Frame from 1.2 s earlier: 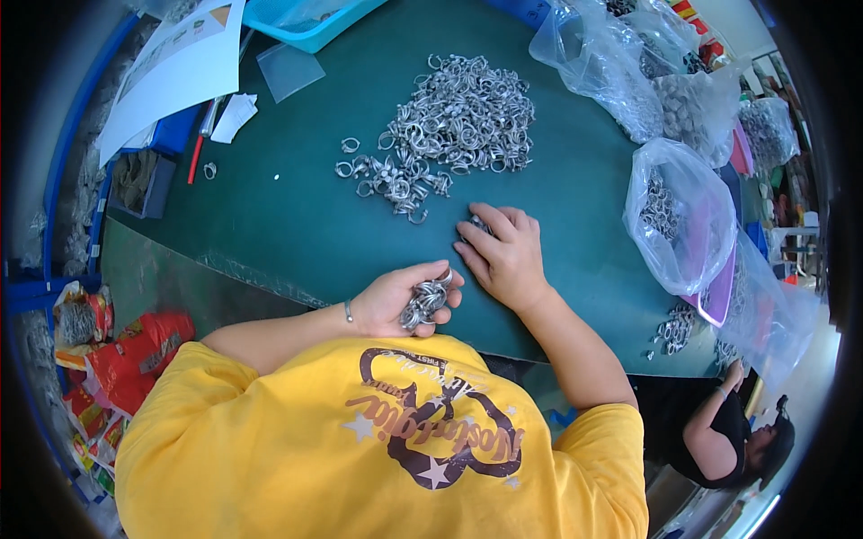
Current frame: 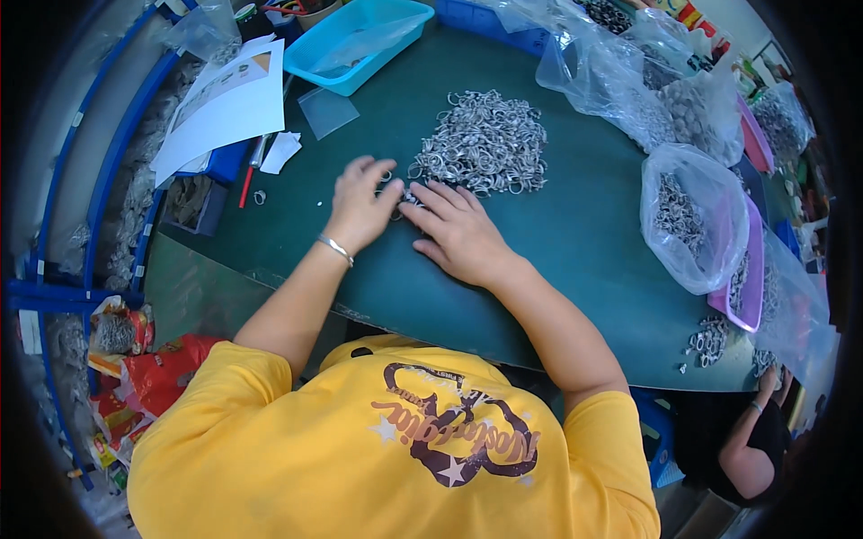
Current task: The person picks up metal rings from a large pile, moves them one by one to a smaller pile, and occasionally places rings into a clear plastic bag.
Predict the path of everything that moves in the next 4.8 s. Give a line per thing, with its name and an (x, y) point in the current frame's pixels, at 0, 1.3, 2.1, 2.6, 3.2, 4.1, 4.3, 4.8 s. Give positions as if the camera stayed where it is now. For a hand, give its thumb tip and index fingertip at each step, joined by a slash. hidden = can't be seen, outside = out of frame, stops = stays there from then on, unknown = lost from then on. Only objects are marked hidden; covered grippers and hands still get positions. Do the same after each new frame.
handful of metal rings: hidden hidden (491, 310) (478, 300) (469, 301) (465, 309) stops
small group of metal rings: (409, 197) (439, 241) stops
left hand: (392, 183)/(391, 168) (496, 263)/(504, 262) (505, 271)/(521, 291) (487, 254)/(513, 275) (478, 263)/(505, 285) (484, 279)/(488, 297) stops
right hand: (426, 243)/(417, 212) (562, 294)/(557, 280) (508, 285)/(518, 262) (514, 270)/(510, 253) (503, 258)/(498, 230) (606, 266)/(609, 253) (601, 278)/(602, 264) (613, 291)/(610, 264)

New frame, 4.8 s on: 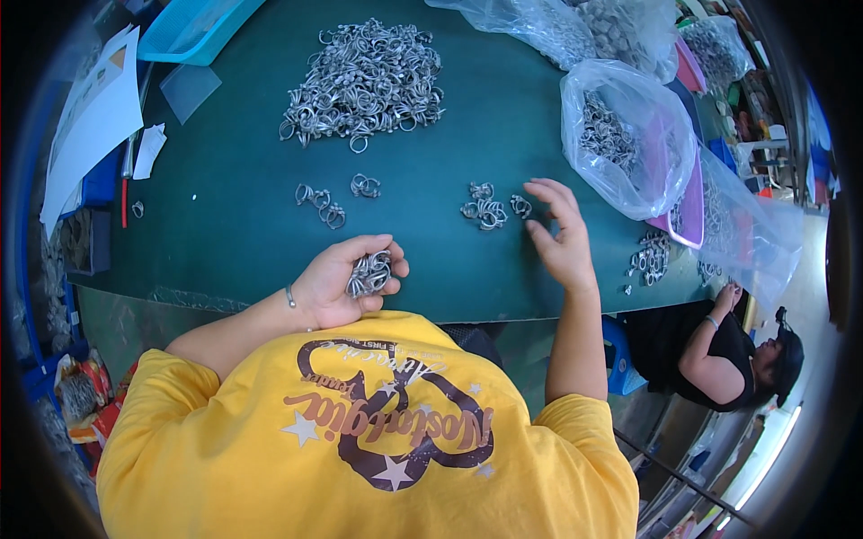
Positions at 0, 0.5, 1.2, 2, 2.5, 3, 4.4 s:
handful of metal rings: (368, 274) (369, 273) (370, 274) (343, 292) (339, 293) (332, 291) hidden
small cluster of metal rings: (483, 208) (483, 208) (499, 202) hidden hidden hidden hidden
small group of metal rings: (322, 205) (322, 205) (322, 205) (322, 205) (332, 206) (359, 199) hidden
left hand: (380, 235)/(390, 254) (380, 235)/(390, 254) (382, 237)/(393, 256) (351, 253)/(365, 272) (347, 253)/(360, 274) (337, 253)/(351, 265) (371, 58)/(362, 34)
right hand: (538, 222)/(531, 193) (507, 233)/(507, 204) (496, 203)/(494, 187) (351, 234)/(350, 203) (347, 223)/(345, 198) (361, 204)/(357, 183) (498, 126)/(499, 104)

